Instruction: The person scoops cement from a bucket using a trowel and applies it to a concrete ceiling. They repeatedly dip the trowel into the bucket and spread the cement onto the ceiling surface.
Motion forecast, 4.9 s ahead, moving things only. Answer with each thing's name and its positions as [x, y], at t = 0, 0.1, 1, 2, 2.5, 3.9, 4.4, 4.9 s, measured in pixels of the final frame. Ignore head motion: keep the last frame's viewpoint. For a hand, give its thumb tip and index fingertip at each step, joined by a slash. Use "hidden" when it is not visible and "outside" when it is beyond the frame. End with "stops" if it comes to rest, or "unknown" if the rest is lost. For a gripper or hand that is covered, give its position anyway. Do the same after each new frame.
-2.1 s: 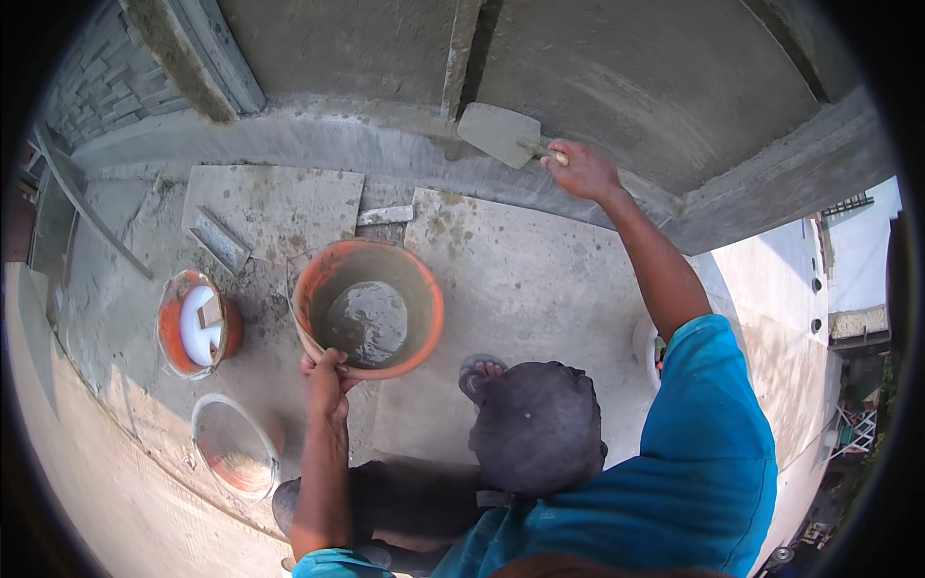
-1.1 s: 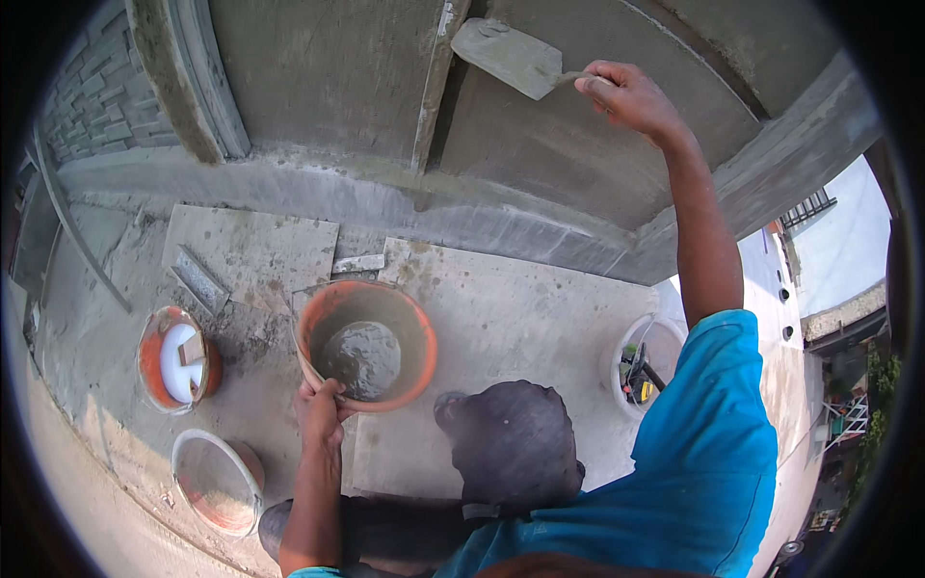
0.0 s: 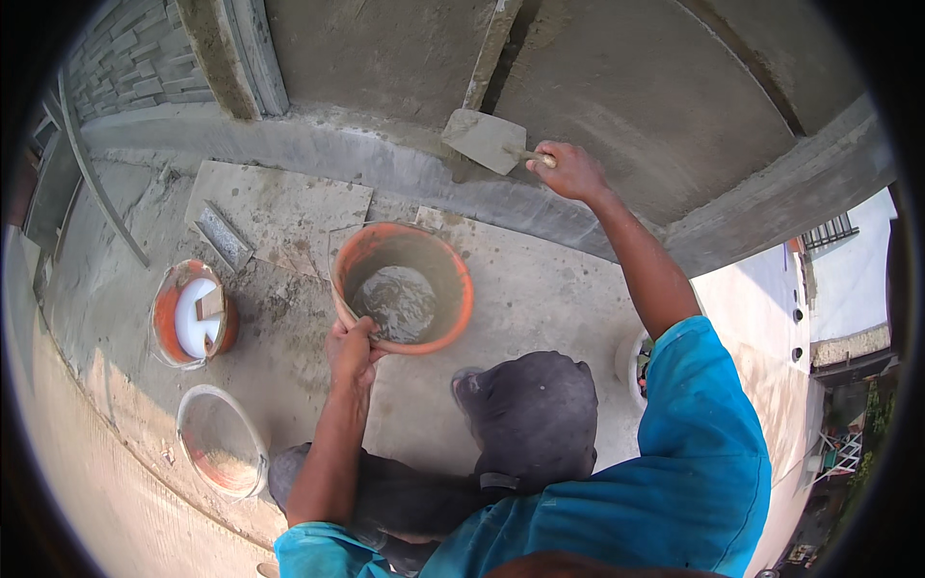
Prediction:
steel trowel with wooden handle: [497, 144] [495, 139] [530, 65] [449, 239] [271, 293] [268, 456] [255, 447] [256, 429]
orange bucket of wet cement: [402, 289] [397, 290] [394, 288] [377, 295] [300, 333] [301, 360] stops
white-dusted bucket of dry cement powder: [223, 441] [223, 441] [223, 441] [223, 441] [223, 441] [245, 448] [239, 445] [245, 441]
left hand: [370, 322]/[365, 317] [367, 324]/[362, 318] [366, 326]/[360, 319] [369, 314]/[361, 308] [305, 358]/[300, 352] [278, 485]/[268, 482] [269, 486]/[257, 483] [272, 479]/[263, 476]
right hand: [531, 166]/[538, 155] [530, 160]/[537, 150] [579, 90]/[588, 86] [504, 256]/[494, 233] [321, 304]/[312, 281] [284, 444]/[287, 434] [273, 440]/[274, 426] [280, 430]/[280, 421]

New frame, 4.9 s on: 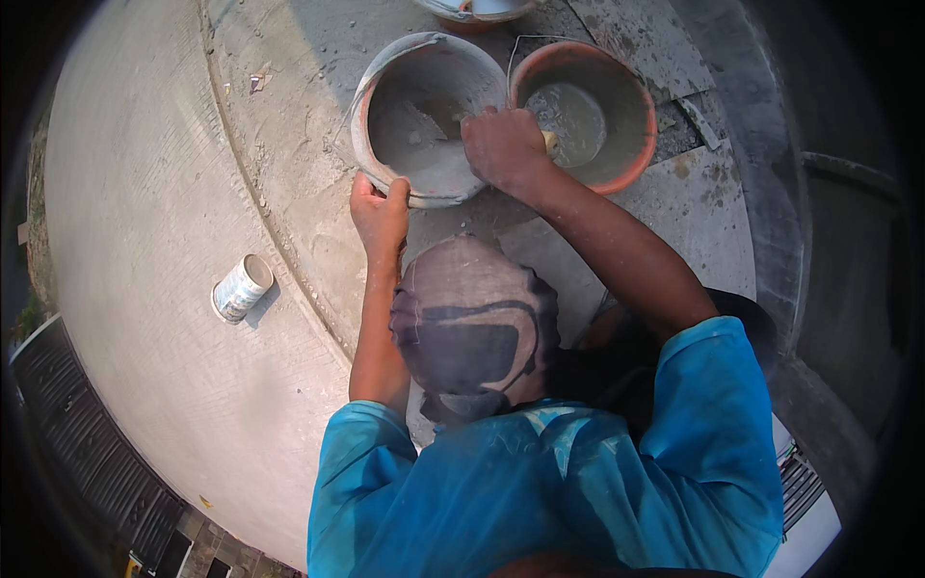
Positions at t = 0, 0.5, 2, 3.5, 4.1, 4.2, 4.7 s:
steel trowel with wooden handle: [445, 121] [433, 152] [611, 113] [593, 100] [611, 127] [602, 155] [610, 96]
orange bucket of wet cement: [581, 117] [581, 117] [581, 117] [600, 129] [611, 130] stops
white-dusted bucket of dry cement powder: [429, 120] [423, 119] [400, 112] stops
left hand: [400, 182]/[392, 171] [404, 192]/[390, 181] [528, 159]/[479, 160] [564, 162]/[563, 150] [580, 163]/[576, 149] stops
right hand: [476, 146]/[479, 139] [456, 170]/[462, 155] [654, 128]/[656, 120] [632, 118]/[628, 110] [639, 160]/[643, 156] [634, 154]/[635, 156] [634, 109]/[640, 110]

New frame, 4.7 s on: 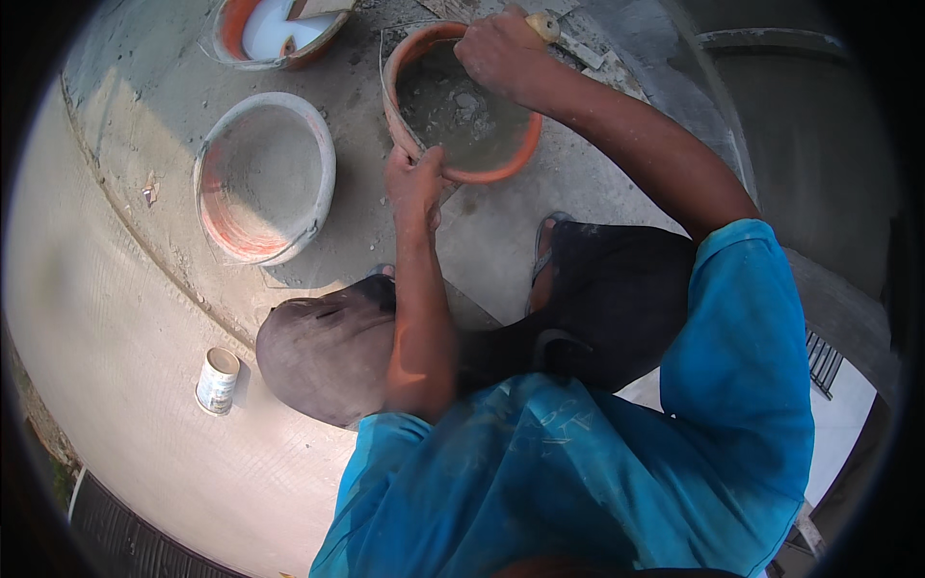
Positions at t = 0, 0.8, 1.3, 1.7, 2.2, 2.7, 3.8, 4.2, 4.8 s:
steel trowel with wooden handle: [451, 69] [468, 103] [469, 139] [444, 96] [453, 116] [444, 51] [454, 84] [463, 117] [440, 52]
right hand: [481, 71]/[489, 68] [504, 109]/[514, 105] [491, 118]/[494, 108] [487, 109]/[491, 103] [486, 108]/[489, 107] [490, 70]/[483, 64] [494, 114]/[493, 107] [490, 113]/[496, 111] [483, 73]/[485, 67]

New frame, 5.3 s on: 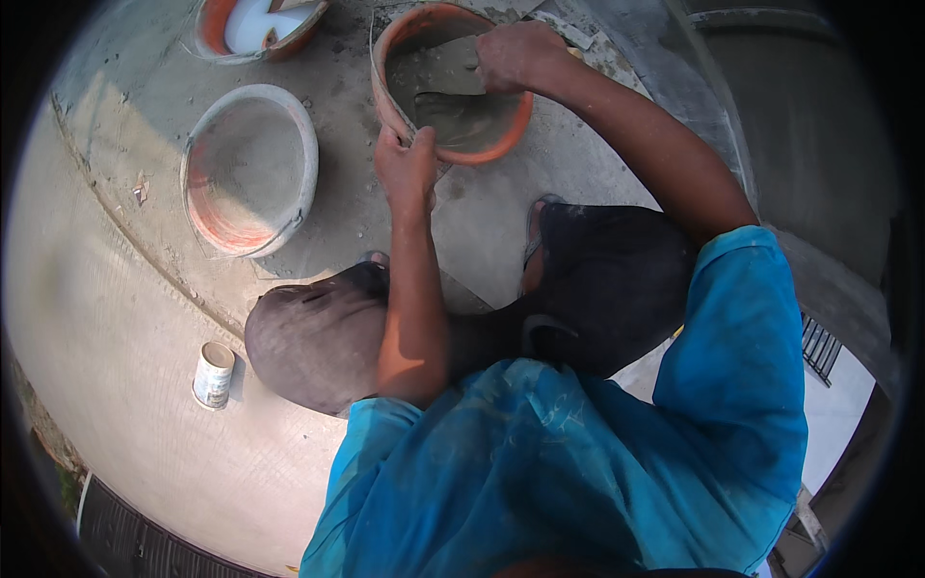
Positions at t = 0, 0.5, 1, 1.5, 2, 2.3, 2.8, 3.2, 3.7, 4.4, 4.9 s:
steel trowel with wooden handle: [455, 68] [440, 97] [456, 100] [455, 62] [492, 52] [463, 105] [469, 113] [424, 78] [464, 81] [438, 42] [497, 75]
left hand: [424, 129]/[416, 114] [421, 130]/[414, 116] [425, 131]/[419, 115] [431, 131]/[415, 112] [451, 116]/[429, 100] [435, 127]/[420, 112] [424, 126]/[416, 108] [417, 127]/[413, 111] [422, 126]/[416, 110] [425, 126]/[420, 107] [435, 129]/[433, 109]
right hand: [493, 86]/[495, 78] [480, 92]/[482, 86] [490, 101]/[493, 93] [484, 65]/[487, 58] [498, 57]/[508, 51] [499, 94]/[506, 98] [495, 101]/[496, 94] [474, 86]/[476, 78] [510, 97]/[505, 82] [477, 71]/[480, 68] [539, 110]/[539, 88]

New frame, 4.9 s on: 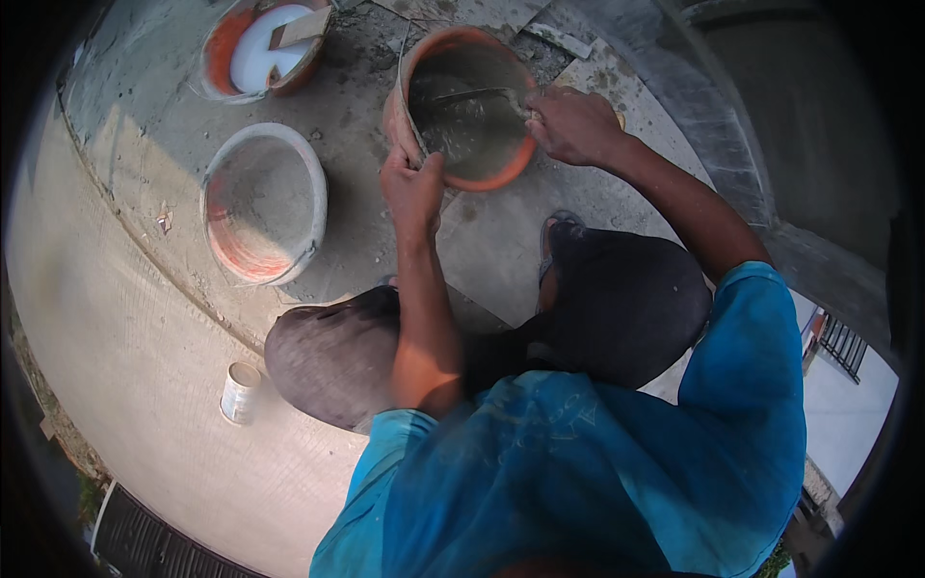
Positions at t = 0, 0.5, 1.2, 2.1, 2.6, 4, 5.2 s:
steel trowel with wooden handle: [491, 95] [588, 129] [603, 125] [592, 125] [555, 154] [632, 133] hidden
orange bucket of wet cement: [462, 110] [507, 93] [491, 90] [570, 113] [577, 119] [607, 124] [550, 81]
left hand: [435, 157]/[431, 136] [461, 140]/[456, 121] [452, 138]/[439, 116] [522, 145]/[525, 132] [534, 150]/[531, 134] [564, 146]/[570, 126] [487, 93]/[490, 79]
right hand: [536, 127]/[536, 104] [613, 179]/[617, 160] [626, 176]/[618, 194] [619, 162]/[622, 173] [573, 185]/[581, 195] [634, 169]/[628, 195] unknown

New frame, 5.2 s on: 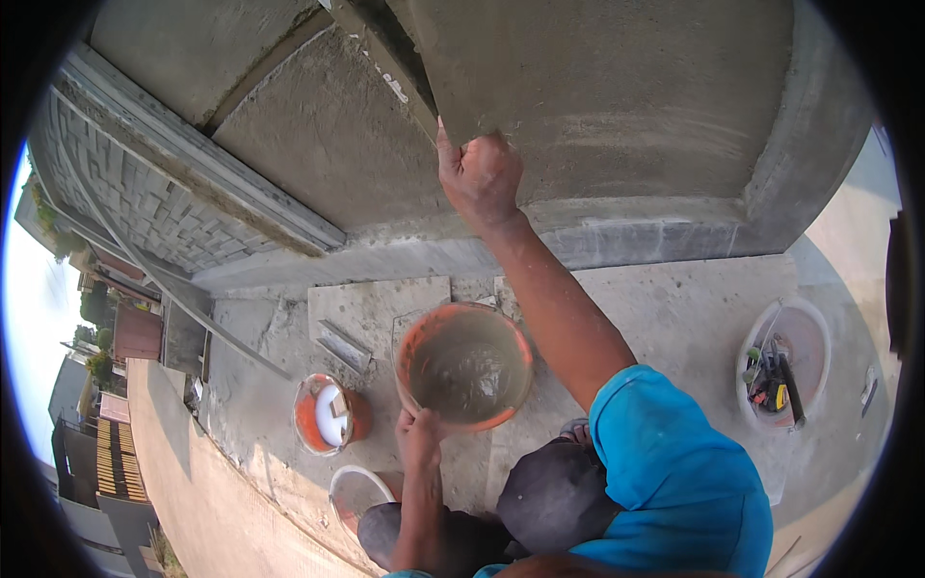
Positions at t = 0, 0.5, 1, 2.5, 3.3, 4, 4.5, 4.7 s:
steel trowel with wooden handle: [470, 90] [523, 343] [511, 385] [516, 356] [494, 228] [476, 312] [501, 379] [499, 383]
orange bucket of wet cement: [464, 367] [498, 353] [510, 351] [495, 346] [459, 361] [460, 363] [495, 348] [501, 353]
left hand: [428, 410]/[426, 399] [468, 401]/[464, 377] [475, 400]/[468, 371] [467, 396]/[458, 367] [433, 410]/[427, 392] [432, 410]/[427, 394] [468, 400]/[445, 359] [468, 402]/[452, 363]
right hand: [434, 138]/[463, 153] [542, 378]/[573, 391] [523, 399]/[543, 417] [528, 389]/[560, 393] [496, 285]/[494, 323] [488, 360]/[514, 366] [507, 404]/[539, 413] [504, 397]/[527, 414]

